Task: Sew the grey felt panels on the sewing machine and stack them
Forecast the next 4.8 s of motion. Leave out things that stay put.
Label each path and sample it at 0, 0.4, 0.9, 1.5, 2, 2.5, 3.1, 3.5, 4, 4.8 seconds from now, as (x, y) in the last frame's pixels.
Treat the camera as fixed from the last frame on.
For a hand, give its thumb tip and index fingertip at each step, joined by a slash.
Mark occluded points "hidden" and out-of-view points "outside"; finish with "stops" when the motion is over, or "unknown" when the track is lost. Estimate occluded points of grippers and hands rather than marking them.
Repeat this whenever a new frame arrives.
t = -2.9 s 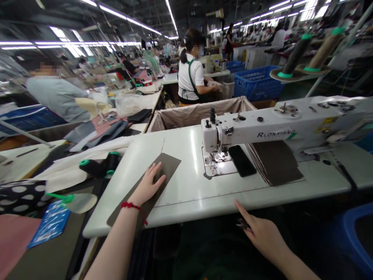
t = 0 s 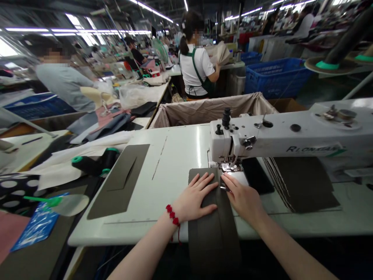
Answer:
grey felt panel: (212, 222) (212, 215) (212, 215) (212, 213) (212, 211) (208, 198) (206, 178) (204, 167) (203, 156) (200, 148)
left hand: (216, 207)/(220, 183) (218, 206)/(220, 182) (216, 206)/(219, 182) (216, 205)/(219, 181) (213, 203)/(224, 196) (214, 205)/(225, 196) (213, 202)/(222, 193) (212, 199)/(221, 188) (211, 194)/(217, 179) (213, 192)/(214, 172)

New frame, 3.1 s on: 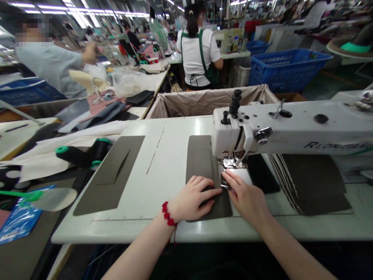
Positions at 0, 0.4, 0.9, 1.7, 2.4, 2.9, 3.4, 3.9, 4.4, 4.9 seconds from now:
grey felt panel: (206, 175) (204, 162) (203, 150) (199, 141) (199, 141) (197, 141) (157, 220) (188, 248) (194, 237) (199, 249)
thread snips: (225, 187) (225, 186) (225, 186) (228, 188) (228, 188) (229, 188) (227, 188) (286, 242) (262, 256) (266, 249)
left hand: (213, 201)/(223, 192) (212, 198)/(222, 187) (210, 192)/(218, 177) (213, 190)/(215, 169) (213, 191)/(214, 168) (214, 191)/(211, 167) (173, 191)/(176, 176) (180, 210)/(195, 198) (245, 251)/(246, 250) (242, 266)/(243, 266)
right hand: (234, 189)/(224, 174) (233, 188)/(224, 174) (234, 188)/(224, 173) (233, 188)/(224, 174) (233, 188)/(224, 174) (233, 189)/(224, 175) (233, 189)/(223, 177) (280, 238)/(267, 229) (265, 266)/(265, 268) (266, 256)/(263, 258)

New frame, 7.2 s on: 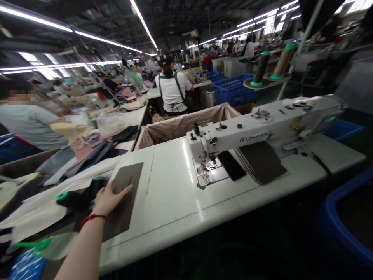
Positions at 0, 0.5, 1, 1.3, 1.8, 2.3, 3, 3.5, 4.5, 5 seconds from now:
grey felt panel: hidden outside outside (222, 210) (200, 219) (199, 213) (201, 207) (203, 207) (198, 198) (195, 187)
thread snips: hidden outside outside (237, 191) (210, 183) stops

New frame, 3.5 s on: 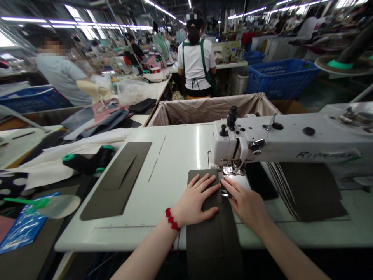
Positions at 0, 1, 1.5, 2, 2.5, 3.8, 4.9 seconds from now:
grey felt panel: (212, 222) (208, 208) (207, 193) (205, 177) (202, 163) hidden (188, 206)
left hand: (217, 210)/(221, 185) (214, 206)/(223, 201) (212, 201)/(223, 199) (211, 199)/(221, 195) (210, 195)/(219, 189) unknown

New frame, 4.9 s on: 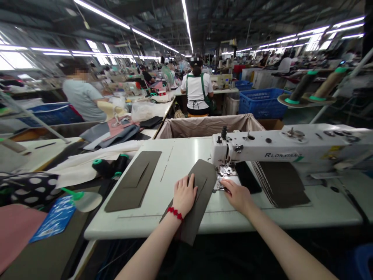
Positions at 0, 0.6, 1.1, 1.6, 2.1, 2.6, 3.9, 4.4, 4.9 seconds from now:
grey felt panel: (194, 198) (199, 212) (201, 210) (203, 209) (202, 210) (198, 211) hidden (138, 179) (138, 179)
grey felt panel: hidden hidden hidden hidden hidden hidden hidden outside (365, 262)
thread snips: (225, 190) (266, 230) (257, 237) (247, 230) (244, 233) (244, 235) (353, 235) outside outside
left hand: (195, 186)/(194, 177) (216, 219)/(219, 205) (236, 229)/(238, 229) (238, 230)/(238, 232) (238, 233)/(239, 235) (199, 211)/(191, 188) unknown
right hand: (228, 191)/(220, 182) (258, 225)/(256, 228) (256, 243)/(255, 242) (250, 236)/(249, 242) (246, 238)/(247, 245) (241, 234)/(239, 218) (346, 231)/(336, 219) outside outside

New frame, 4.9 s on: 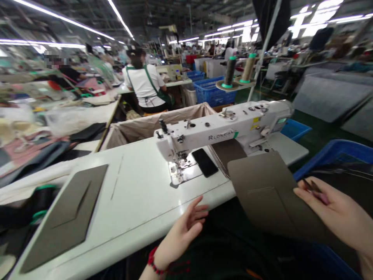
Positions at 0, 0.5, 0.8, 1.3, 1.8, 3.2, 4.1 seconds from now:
grey felt panel: (274, 198) (165, 217) (165, 213) (173, 208) (174, 208) (168, 194) (163, 173)
thread snips: (316, 193) (215, 184) (182, 181) stops
left hand: (199, 224)/(202, 199) (157, 220)/(164, 200) (168, 207)/(164, 186) (178, 199)/(176, 178) (178, 200)/(176, 178) (171, 190)/(176, 182) (169, 188)/(175, 181)
right hand: (294, 192)/(294, 189) (185, 182)/(176, 177) stops

